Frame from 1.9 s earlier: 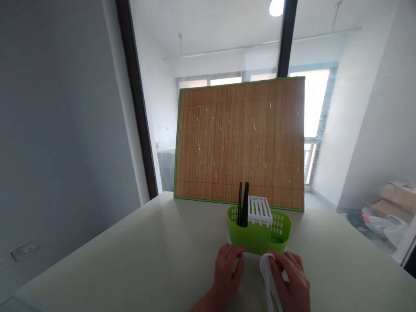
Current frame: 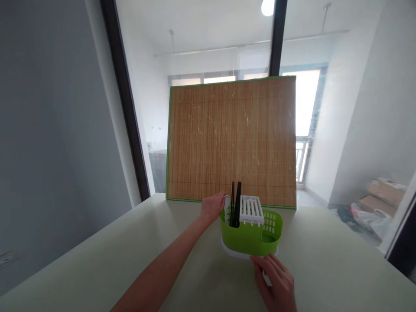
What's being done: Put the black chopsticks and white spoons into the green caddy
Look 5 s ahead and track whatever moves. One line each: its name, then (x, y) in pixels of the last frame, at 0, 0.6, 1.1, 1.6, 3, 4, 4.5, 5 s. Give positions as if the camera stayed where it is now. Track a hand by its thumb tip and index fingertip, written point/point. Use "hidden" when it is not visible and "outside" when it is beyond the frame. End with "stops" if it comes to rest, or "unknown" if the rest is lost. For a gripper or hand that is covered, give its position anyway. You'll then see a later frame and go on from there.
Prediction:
white plastic spoon: (267, 280) (267, 280) (264, 288) (254, 280) (217, 205) (229, 211) stops
left hand: (225, 198)/(225, 197) (225, 204)/(225, 197) (233, 261)/(238, 255) (234, 265)/(239, 259) (221, 206)/(220, 212) (227, 205)/(224, 211) (222, 217)/(221, 217) (232, 259)/(235, 259)
right hand: (258, 269)/(252, 260) (261, 259)/(258, 261) (265, 270)/(263, 270) (267, 259)/(264, 251) (260, 268)/(255, 254) (256, 266)/(249, 260) (266, 260)/(263, 260) (272, 280)/(265, 275)

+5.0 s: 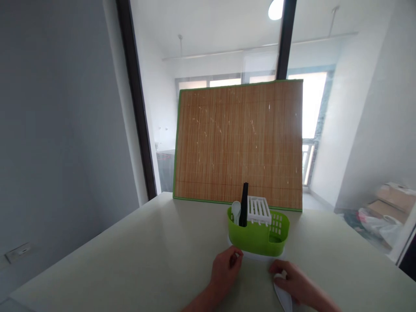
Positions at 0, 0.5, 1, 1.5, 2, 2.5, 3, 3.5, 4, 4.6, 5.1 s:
white plastic spoon: (283, 295) (266, 273) (264, 281) (256, 290) (260, 278) (235, 201) (238, 210) (237, 212) stops
left hand: (238, 258)/(241, 258) (244, 261)/(245, 265) (255, 286)/(256, 277) (256, 284)/(261, 284) (254, 262)/(255, 264) (226, 190)/(226, 188) (236, 201)/(235, 201) (236, 205)/(235, 203) (236, 204)/(234, 203) (224, 235)/(224, 238) (227, 254)/(224, 260)
right hand: (279, 280)/(271, 275) (271, 259)/(264, 248) (270, 274)/(262, 261) unknown

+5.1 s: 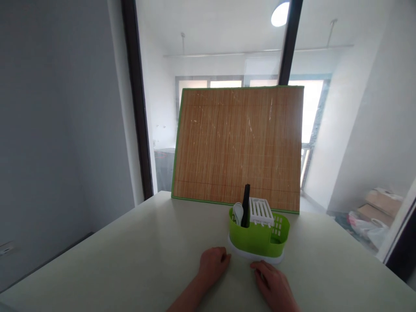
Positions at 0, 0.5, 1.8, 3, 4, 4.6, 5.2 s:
white plastic spoon: (239, 214) (239, 214) (287, 209) (303, 207) (303, 207) (303, 207) (293, 208)
white plastic spoon: (239, 214) (239, 214) (287, 209) (303, 207) (303, 207) (303, 207) (293, 208)
white plastic spoon: (237, 214) (237, 214) (286, 209) (302, 207) (302, 207) (302, 207) (292, 208)
green utensil caddy: (258, 235) (257, 233) (307, 228) (325, 226) (325, 226) (329, 226) (319, 231)
bunch of black chopsticks: (246, 207) (246, 207) (294, 202) (310, 200) (310, 200) (310, 200) (303, 202)
left hand: (227, 255)/(224, 261) (227, 255)/(225, 261) (227, 252)/(222, 260) (227, 252)/(221, 261) (232, 243)/(225, 253) (313, 237)/(314, 218) (297, 230)/(300, 222)
right hand: (258, 272)/(250, 268) (246, 242)/(240, 228) (304, 231)/(302, 221) (257, 272)/(261, 280) (248, 282)/(250, 283) (244, 278)/(244, 277) (243, 278)/(245, 279)

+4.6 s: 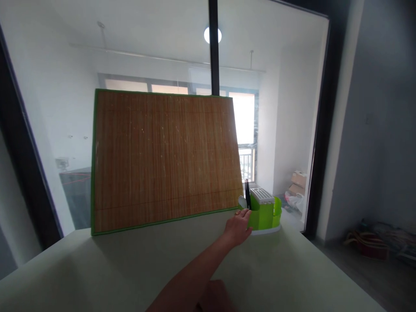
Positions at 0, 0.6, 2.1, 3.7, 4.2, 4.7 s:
white plastic spoon: (243, 204) (235, 208) (164, 242) outside outside outside
white plastic spoon: (243, 204) (235, 208) (164, 242) outside outside outside
white plastic spoon: (242, 204) (234, 208) (164, 242) outside outside outside
green utensil caddy: (261, 215) (255, 221) (196, 256) stops
bunch of black chopsticks: (248, 195) (241, 200) (178, 229) stops
left hand: (251, 229)/(251, 211) (239, 227)/(241, 218) (170, 235)/(165, 226) (81, 275)/(81, 266) outside (108, 254)/(106, 250)
right hand: (193, 304)/(193, 303) (192, 305)/(196, 304) (204, 305)/(207, 311) unknown

